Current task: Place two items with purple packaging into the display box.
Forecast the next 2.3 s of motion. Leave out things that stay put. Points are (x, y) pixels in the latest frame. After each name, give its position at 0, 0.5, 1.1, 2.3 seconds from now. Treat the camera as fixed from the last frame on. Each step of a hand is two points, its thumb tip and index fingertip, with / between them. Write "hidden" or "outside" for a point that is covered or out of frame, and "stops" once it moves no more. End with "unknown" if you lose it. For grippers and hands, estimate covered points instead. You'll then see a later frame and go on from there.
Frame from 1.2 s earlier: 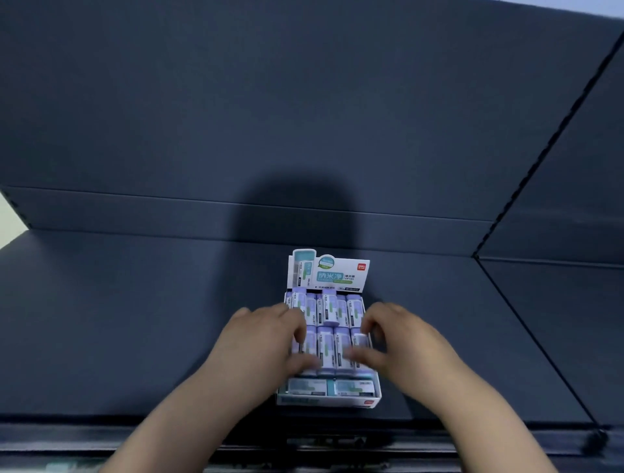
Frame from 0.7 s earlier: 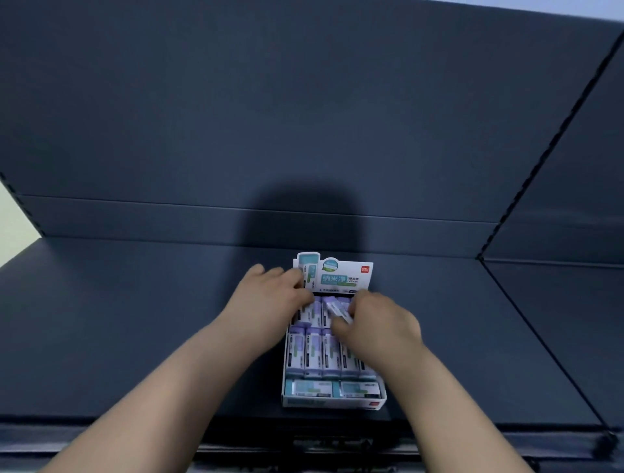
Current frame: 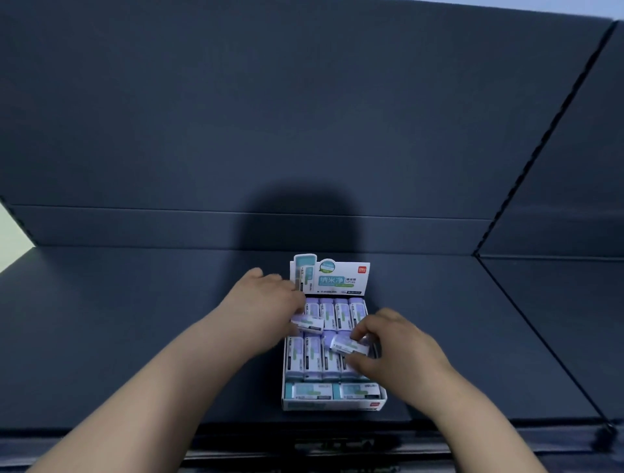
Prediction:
purple-wrapped eraser: (307, 323) (316, 377) (315, 385) (311, 381)
purple-wrapped eraser: (348, 346) (361, 379) (353, 385) (358, 381)
left hand: (309, 321)/(309, 300) (316, 374)/(318, 353) (310, 372)/(309, 367) (288, 325)/(300, 316)
right hand: (342, 352)/(347, 335) (357, 392)/(360, 369) (355, 386)/(357, 381) (372, 331)/(354, 333)

